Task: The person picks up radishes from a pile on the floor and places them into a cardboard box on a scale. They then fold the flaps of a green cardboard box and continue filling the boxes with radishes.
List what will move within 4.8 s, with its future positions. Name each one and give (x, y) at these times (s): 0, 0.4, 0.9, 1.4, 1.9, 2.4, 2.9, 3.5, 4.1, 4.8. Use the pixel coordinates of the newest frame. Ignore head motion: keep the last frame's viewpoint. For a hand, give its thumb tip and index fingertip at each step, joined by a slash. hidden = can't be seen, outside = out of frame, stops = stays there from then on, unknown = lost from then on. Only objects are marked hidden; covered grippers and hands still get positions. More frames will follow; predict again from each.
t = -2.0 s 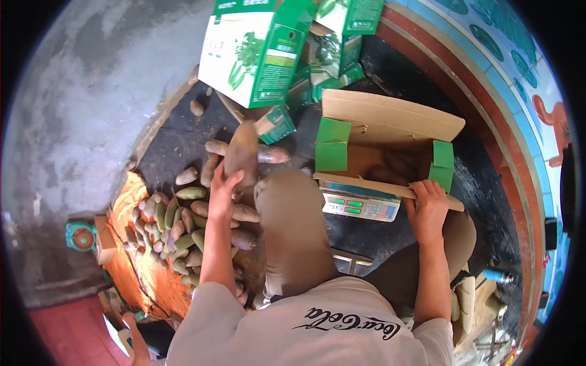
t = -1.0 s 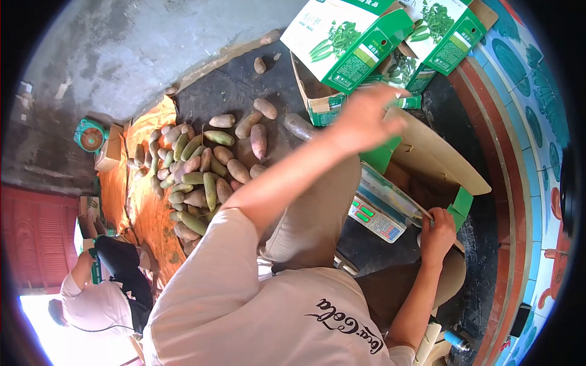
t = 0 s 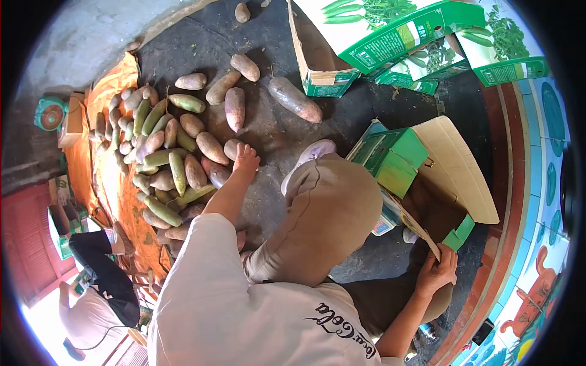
brownish radish: (235, 150) (237, 155) (273, 129) (455, 225) hidden hidden hidden hidden hidden hidden
brownish radish: (195, 171) (195, 171) (195, 171) (195, 171) (195, 171) (195, 171) (195, 171) (195, 168) (199, 167) (221, 164)
left hand: (254, 168)/(255, 159) (258, 159)/(256, 152) (264, 125)/(247, 117) (463, 222)/(465, 190) (413, 195)/(422, 159) (221, 173)/(217, 168) (198, 187)/(186, 183) (202, 177)/(191, 182) (202, 167)/(196, 182) (213, 171)/(216, 173)
right hand: (437, 248)/(440, 246) (435, 248)/(440, 247) (434, 256)/(441, 254) (434, 260)/(440, 260) (434, 256)/(439, 257) (406, 316)/(420, 304) (352, 347)/(352, 335) (313, 160)/(315, 147) (306, 140)/(310, 132) (336, 309)/(343, 283)

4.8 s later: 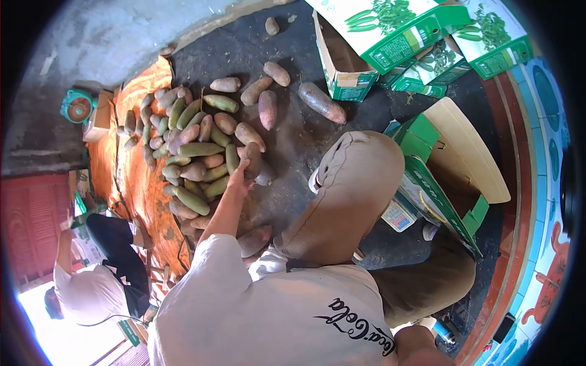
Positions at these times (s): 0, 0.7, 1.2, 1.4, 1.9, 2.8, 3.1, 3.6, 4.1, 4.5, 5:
brownish radish: (252, 160) (405, 97) (432, 171) (424, 172) stops
long green radish: (233, 158) (233, 158) (233, 158) (233, 158) (233, 158) (233, 158) (240, 159) (247, 163) (451, 98) (474, 217) (450, 197)
left hand: (247, 160)/(248, 165) (417, 105)/(403, 96) (453, 187)/(444, 159) (463, 182)/(463, 151) (279, 120)/(273, 113) (258, 189)/(258, 187) (251, 187)/(253, 185) (222, 142)/(223, 142) (419, 66)/(436, 69) (501, 184)/(497, 190) (471, 198)/(470, 195)
right hand: (379, 236)/(381, 213) (452, 241)/(467, 229) (445, 242)/(450, 237) (445, 240)/(451, 236) (443, 233)/(448, 224) (442, 230)/(446, 218) (442, 229)/(446, 218) (440, 234)/(449, 224) (438, 237)/(447, 232) (436, 240)/(446, 236) (436, 241)/(447, 233)

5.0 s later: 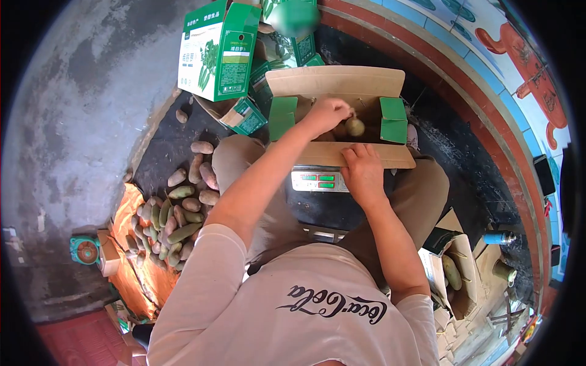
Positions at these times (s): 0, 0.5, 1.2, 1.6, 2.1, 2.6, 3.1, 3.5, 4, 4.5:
long green radish: (355, 126) (353, 138) (353, 138) (353, 138) (353, 138) (353, 138) (353, 138) (353, 138) (353, 138) hidden
brownish radish: (210, 197) (210, 197) (210, 197) (210, 197) (210, 197) (212, 197) (219, 218) (201, 160) (323, 108) (353, 121)
left hand: (349, 109)/(351, 108) (190, 150)/(192, 147) (223, 238)/(224, 239) (223, 219)/(220, 218) (218, 198)/(205, 194) (220, 194)/(199, 194) (222, 225)/(211, 213) (200, 173)/(190, 156) (305, 107)/(310, 74) (206, 150)/(205, 141)
right hand: (347, 168)/(346, 153) (348, 164)/(345, 151) (343, 156)/(341, 141) (426, 124)/(429, 115) (458, 130)/(464, 128) (453, 128)/(459, 125) (440, 129)/(443, 122) (407, 128)/(409, 118) (377, 147)/(382, 138) (377, 147)/(382, 138)

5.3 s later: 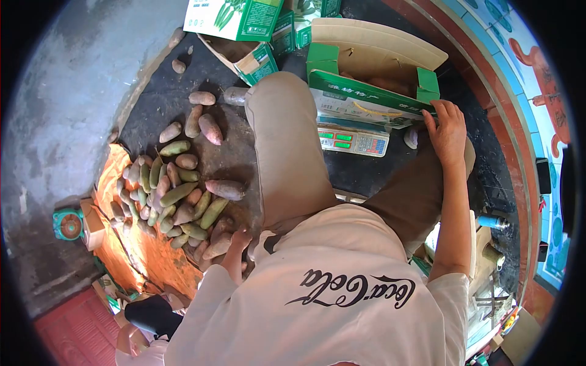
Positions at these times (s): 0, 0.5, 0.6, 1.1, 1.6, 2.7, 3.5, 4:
stout brown radish: (223, 227) (223, 227) (223, 227) (223, 227) (223, 227) (222, 226) (296, 24) (382, 78)
left hand: (250, 236)/(246, 229) (266, 241)/(254, 228) (267, 243)/(251, 230) (266, 257)/(251, 241) (266, 256)/(246, 237) (232, 231)/(214, 222) (312, 30)/outside (380, 66)/(385, 40)

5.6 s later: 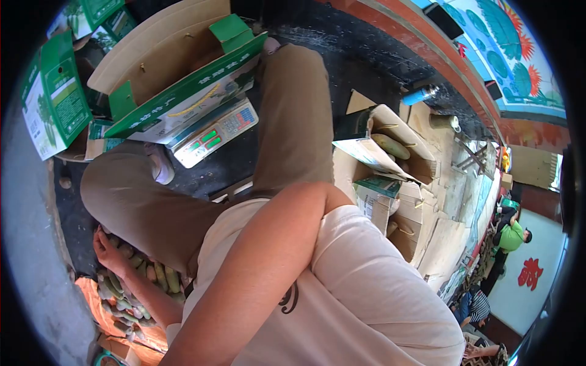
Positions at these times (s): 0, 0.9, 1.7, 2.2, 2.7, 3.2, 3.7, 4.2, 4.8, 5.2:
open green cardboard box: (179, 78) (179, 78) (179, 78) (179, 78) (179, 78) (179, 78) (179, 78) (179, 78) (186, 66) (314, 65)
open printed carton of green radishes: (386, 145) (386, 145) (386, 145) (386, 145) (386, 145) (390, 140) (417, 189) (445, 178) stops
left hand: (99, 233)/(99, 227) (101, 238)/(100, 233) (93, 233)/(92, 228) (60, 216)/(58, 207) (50, 165)/(45, 158) (62, 136)/(54, 132) (58, 145)/(54, 140) (134, 125)/(124, 100) (153, 104)/(145, 101) (293, 59)/(291, 53)

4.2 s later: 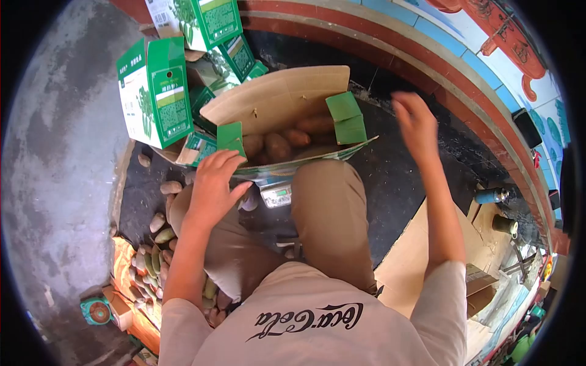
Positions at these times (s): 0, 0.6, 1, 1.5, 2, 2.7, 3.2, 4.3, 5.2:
open green cardboard box: (288, 128) (297, 128) (408, 167) (443, 247) (436, 246) (436, 246) (436, 246) hidden hidden
white printed carton with yellow handles: hidden hidden (498, 362) (498, 362) (506, 282) (492, 180) (225, 126) (253, 137) (248, 138)
left hand: (244, 184)/(241, 160) (264, 169)/(258, 165) (393, 185)/(394, 182) (438, 253)/(437, 252) (322, 162)/(329, 156) (195, 139)/(203, 136) (156, 160)/(163, 157) (128, 182)/(132, 177) (232, 246)/(231, 242)
right hand: (396, 105)/(397, 97) (336, 96)/(334, 95) (466, 174)/(470, 171) (479, 246)/(482, 244) unknown

